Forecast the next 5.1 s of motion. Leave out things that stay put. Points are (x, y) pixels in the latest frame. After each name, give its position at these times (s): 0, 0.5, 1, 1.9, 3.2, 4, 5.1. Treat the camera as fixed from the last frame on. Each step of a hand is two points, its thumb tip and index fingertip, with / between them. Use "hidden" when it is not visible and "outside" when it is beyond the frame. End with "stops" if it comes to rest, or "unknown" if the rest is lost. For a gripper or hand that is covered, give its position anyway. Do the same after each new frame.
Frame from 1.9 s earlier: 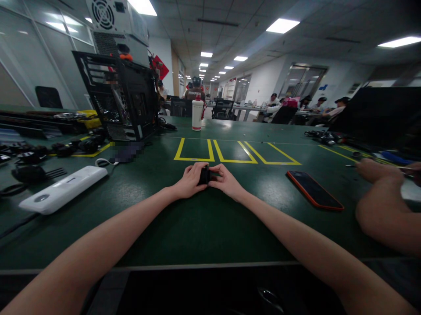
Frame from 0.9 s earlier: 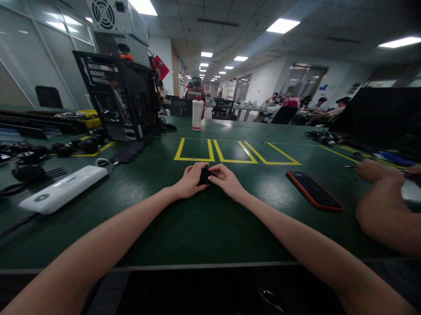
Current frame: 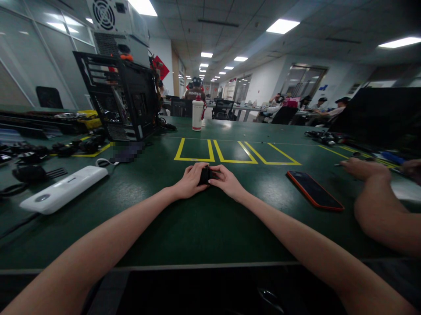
black cylindrical lens body: (203, 176) (203, 176) (203, 176) (203, 176) (189, 167) (182, 240) hidden
black round lens ring: (209, 175) (209, 174) (208, 174) (209, 175) (219, 178) (222, 239) (280, 220)
left hand: (207, 186)/(210, 166) (207, 186)/(210, 166) (208, 186)/(210, 166) (207, 185)/(210, 166) (195, 172)/(191, 158) (183, 251)/(202, 214) unknown
right hand: (210, 183)/(210, 170) (211, 179)/(210, 168) (211, 179)/(210, 170) (211, 182)/(211, 171) (215, 181)/(215, 172) (218, 259)/(212, 215) (267, 218)/(262, 207)

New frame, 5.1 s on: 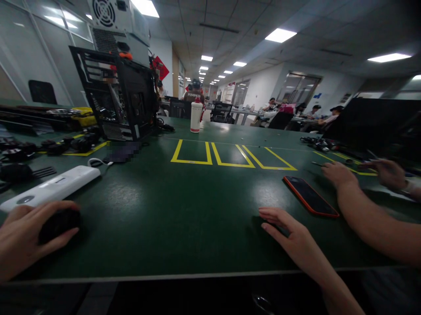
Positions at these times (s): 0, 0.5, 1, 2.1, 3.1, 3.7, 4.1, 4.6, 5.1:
black round lens ring: (277, 227) (276, 227) hidden (205, 175) stops
right hand: (264, 225)/(260, 213) (265, 225)/(258, 214) (245, 220)/(237, 211) (207, 179)/(205, 173) (207, 177)/(206, 170) (206, 177)/(206, 172) (206, 181)/(205, 172) (206, 176)/(204, 171) (207, 177)/(205, 172)

